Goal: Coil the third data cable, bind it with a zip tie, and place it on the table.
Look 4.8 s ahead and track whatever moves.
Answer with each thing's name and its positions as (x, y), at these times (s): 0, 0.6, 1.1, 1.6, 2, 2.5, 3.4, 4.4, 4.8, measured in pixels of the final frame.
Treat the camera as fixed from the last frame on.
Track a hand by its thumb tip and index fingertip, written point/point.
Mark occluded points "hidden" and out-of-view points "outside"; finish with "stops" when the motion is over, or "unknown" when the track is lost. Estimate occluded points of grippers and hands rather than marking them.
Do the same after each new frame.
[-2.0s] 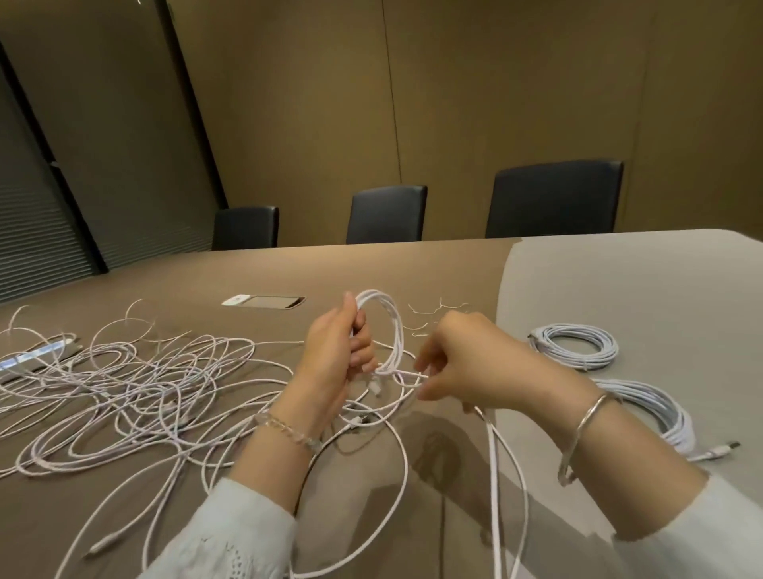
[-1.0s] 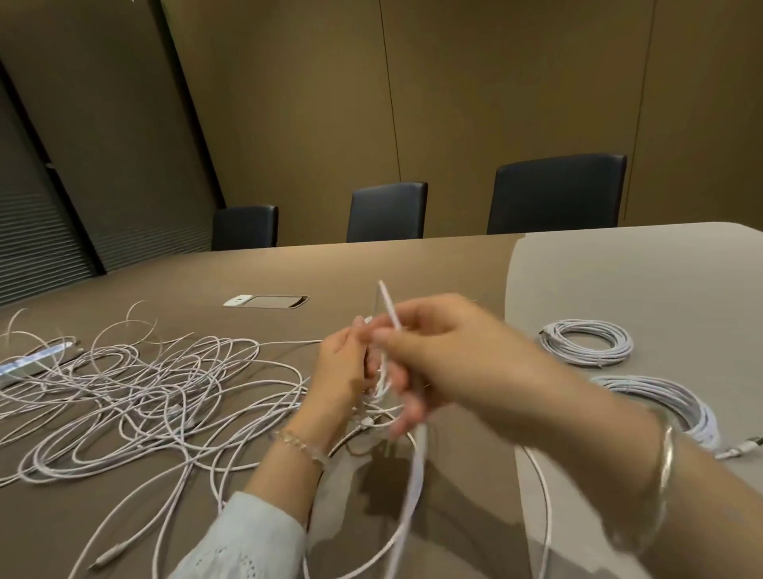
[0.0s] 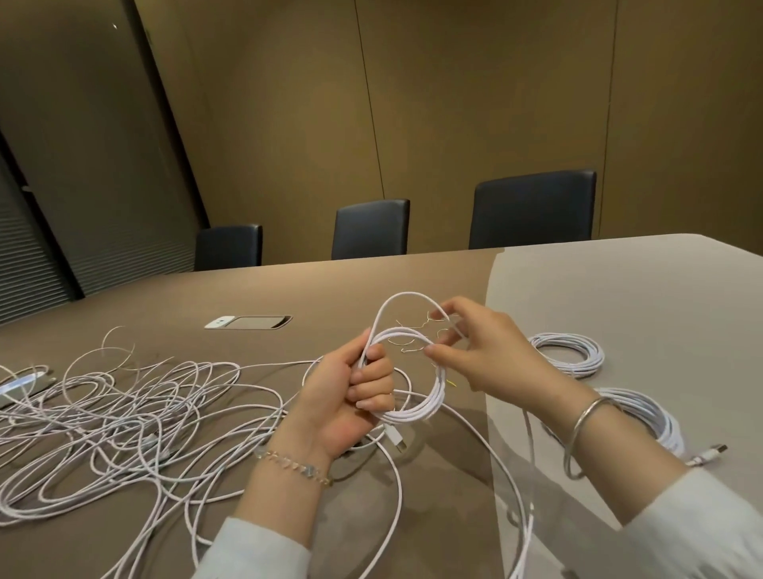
white data cable: (403, 375) (322, 352) (303, 345) (349, 367) (413, 436) (321, 369) (396, 390) (334, 378) (353, 371)
left hand: (375, 328)/(371, 355) (280, 328)/(283, 351) (250, 318)/(271, 337) (319, 323)/(333, 358) (402, 366)/(382, 399) (284, 333)/(277, 364) (383, 368)/(381, 394) (301, 336)/(302, 359) (323, 324)/(333, 356)
right hand: (421, 344)/(427, 319) (437, 373)/(419, 361) (490, 327)/(484, 330) (381, 370)/(378, 377) (367, 388)/(391, 363) (463, 348)/(469, 344) (374, 404)/(388, 411) (443, 376)/(453, 386) (382, 434)/(382, 433)

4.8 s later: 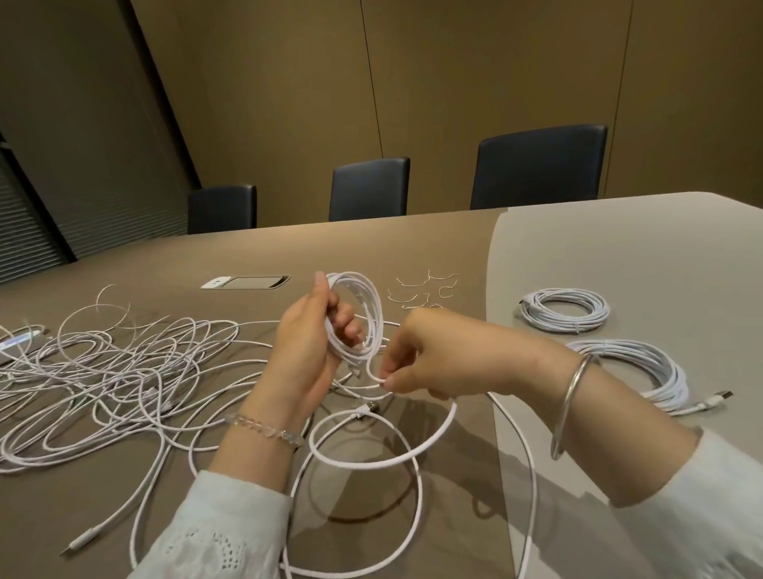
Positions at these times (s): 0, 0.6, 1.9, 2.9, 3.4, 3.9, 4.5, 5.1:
white data cable: (354, 319) (365, 338) (386, 353) (378, 348) (389, 361) (391, 367) (371, 341) (281, 318)
left hand: (322, 271)/(333, 303) (354, 289)/(350, 319) (372, 300)/(371, 332) (369, 296)/(367, 329) (373, 299)/(374, 329) (378, 301)/(379, 339) (341, 282)/(345, 311) (237, 296)/(245, 311)
right hand: (385, 380)/(384, 380) (442, 368)/(434, 345) (384, 354)/(397, 332) (408, 295)/(430, 318) (388, 335)/(397, 315) (385, 324)/(412, 312) (386, 324)/(382, 320) (453, 297)/(467, 294)

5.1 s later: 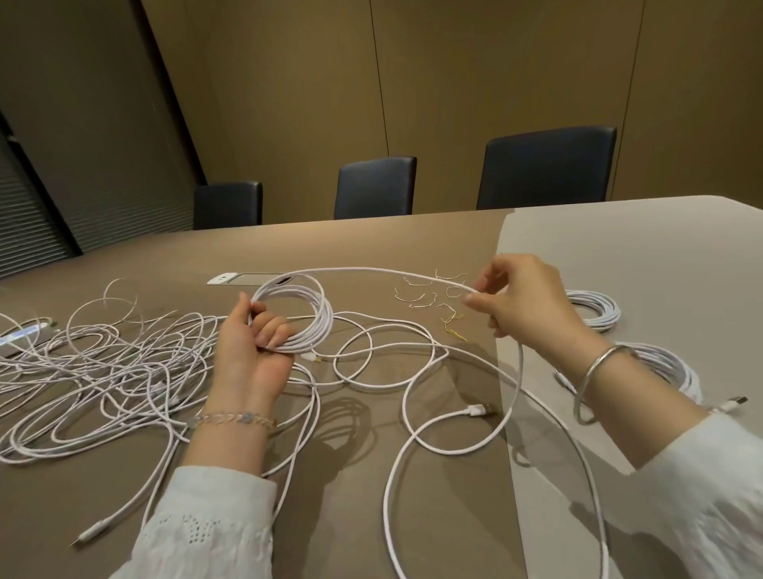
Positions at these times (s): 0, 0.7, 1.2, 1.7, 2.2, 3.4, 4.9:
white data cable: (292, 314) (399, 330) (358, 340) (338, 317) (278, 307) (373, 330) (339, 316)
left hand: (247, 291)/(256, 307) (393, 306)/(400, 329) (335, 300)/(342, 311) (305, 271)/(310, 295) (233, 285)/(238, 302) (360, 280)/(353, 316) (299, 267)/(315, 299)
right hand: (465, 296)/(479, 294) (391, 338)/(402, 344) (467, 281)/(466, 282) (433, 311)/(432, 311) (409, 381)/(408, 388) (393, 299)/(380, 281) (363, 372)/(375, 362)

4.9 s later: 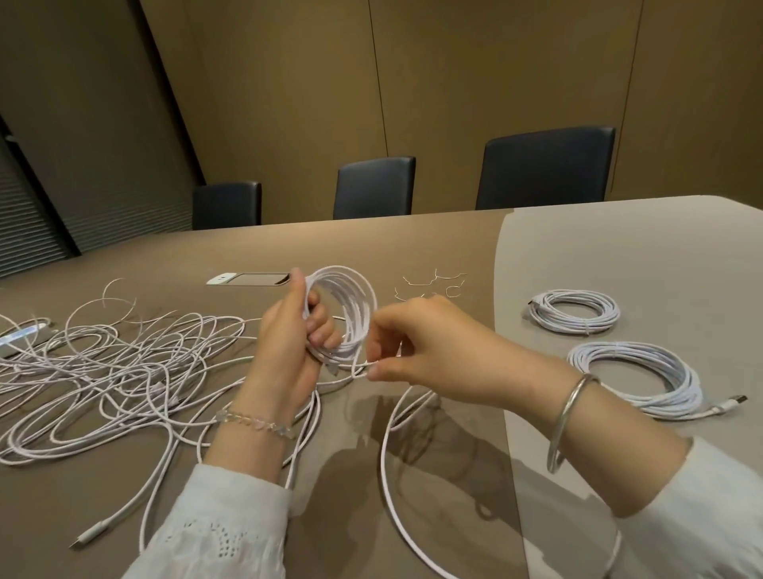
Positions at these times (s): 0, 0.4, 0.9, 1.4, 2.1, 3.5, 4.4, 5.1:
white data cable: (340, 316) (390, 358) (353, 347) (329, 316) (363, 339) (375, 342) (363, 346) (307, 307)
left hand: (299, 267)/(315, 299) (388, 299)/(374, 338) (341, 295)/(334, 323) (288, 277)/(287, 304) (350, 294)/(342, 326) (350, 287)/(355, 313) (346, 286)/(329, 321) (268, 270)/(264, 299)
right hand: (363, 372)/(376, 362) (382, 340)/(403, 318) (446, 279)/(451, 287) (412, 263)/(377, 305) (397, 304)/(388, 303) (408, 312)/(416, 294) (430, 269)/(424, 289) (437, 350)/(426, 337)

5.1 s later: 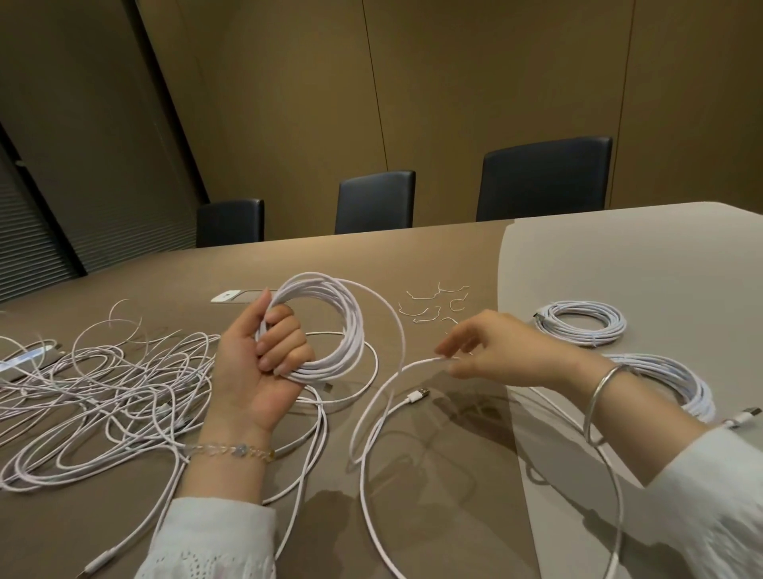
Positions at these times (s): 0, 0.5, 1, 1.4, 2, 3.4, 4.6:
white data cable: (312, 327) (300, 321) (273, 322) (312, 325) (379, 355) (281, 322) (330, 332)
left hand: (273, 291)/(270, 320) (254, 288)/(255, 317) (229, 298)/(229, 325) (267, 291)/(277, 320) (371, 313)/(358, 339) (230, 296)/(234, 328) (287, 286)/(298, 323)
right hand: (443, 367)/(432, 353) (425, 315)/(419, 325) (469, 353)/(477, 368) (400, 356)/(396, 374) (393, 326)/(411, 308) (447, 359)/(453, 365) (381, 374)/(363, 383)

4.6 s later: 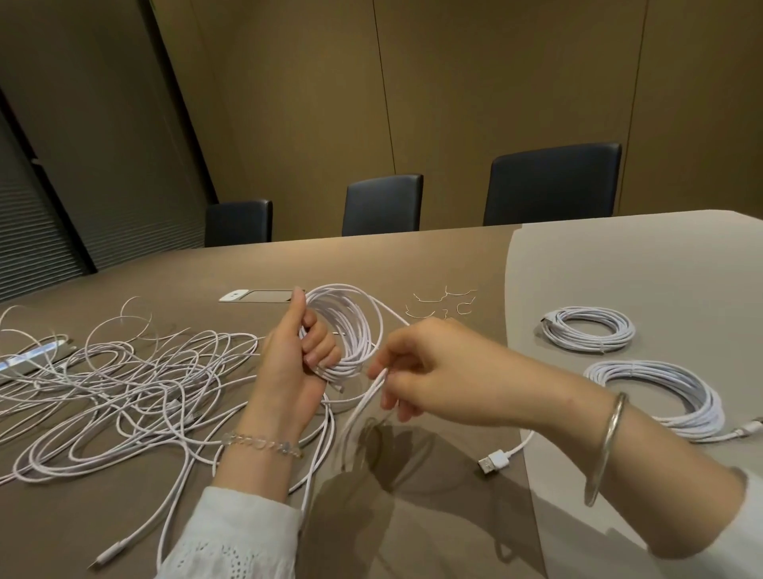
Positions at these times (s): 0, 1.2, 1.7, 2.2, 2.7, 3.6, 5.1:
white data cable: (341, 332) (349, 331) (332, 303) (246, 262) (278, 307) (408, 413) (191, 324)
left hand: (299, 286)/(309, 323) (322, 286)/(321, 321) (295, 263)/(300, 293) (198, 221)/(209, 252) (271, 240)/(256, 281) (368, 302)/(370, 366) (165, 276)/(154, 300)
right hand: (391, 374)/(373, 383) (426, 362)/(407, 374) (445, 307)/(453, 257) (450, 418)/(452, 423) (332, 458)/(319, 439) (419, 251)/(433, 262) (469, 367)/(444, 349)

